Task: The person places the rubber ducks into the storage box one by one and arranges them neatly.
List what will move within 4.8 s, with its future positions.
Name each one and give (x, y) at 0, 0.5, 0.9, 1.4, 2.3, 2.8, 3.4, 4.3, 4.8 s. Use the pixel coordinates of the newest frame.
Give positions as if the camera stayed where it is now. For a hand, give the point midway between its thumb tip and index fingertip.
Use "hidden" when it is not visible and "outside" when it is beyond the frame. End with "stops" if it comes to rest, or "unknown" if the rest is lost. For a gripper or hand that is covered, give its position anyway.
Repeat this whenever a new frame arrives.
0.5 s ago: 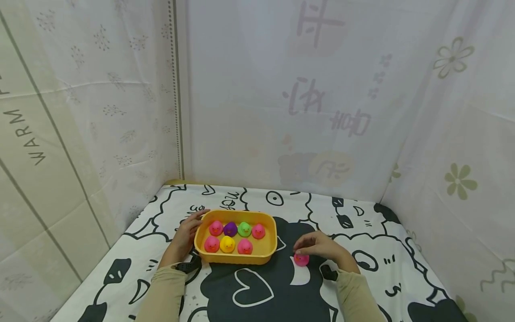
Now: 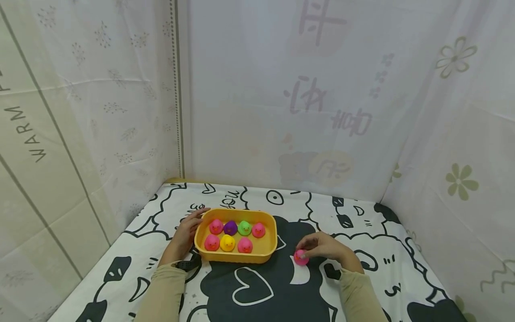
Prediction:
pink rubber duck: (301, 257) (299, 248) (298, 250) (298, 249) (298, 243) (293, 229) (277, 223) (260, 242) (261, 246)
right hand: (294, 254) (292, 246) (291, 248) (291, 247) (291, 240) (287, 226) (269, 222) (250, 239) (250, 244)

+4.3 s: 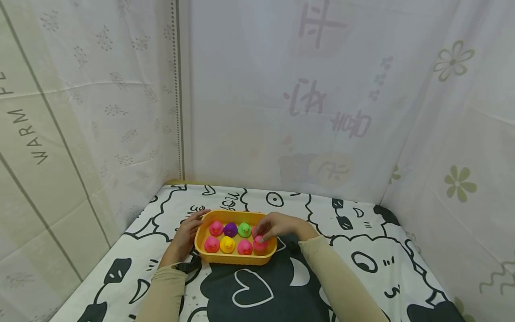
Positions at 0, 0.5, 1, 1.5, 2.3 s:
right hand: (250, 241) (250, 246) (251, 247) (250, 241) (284, 231)

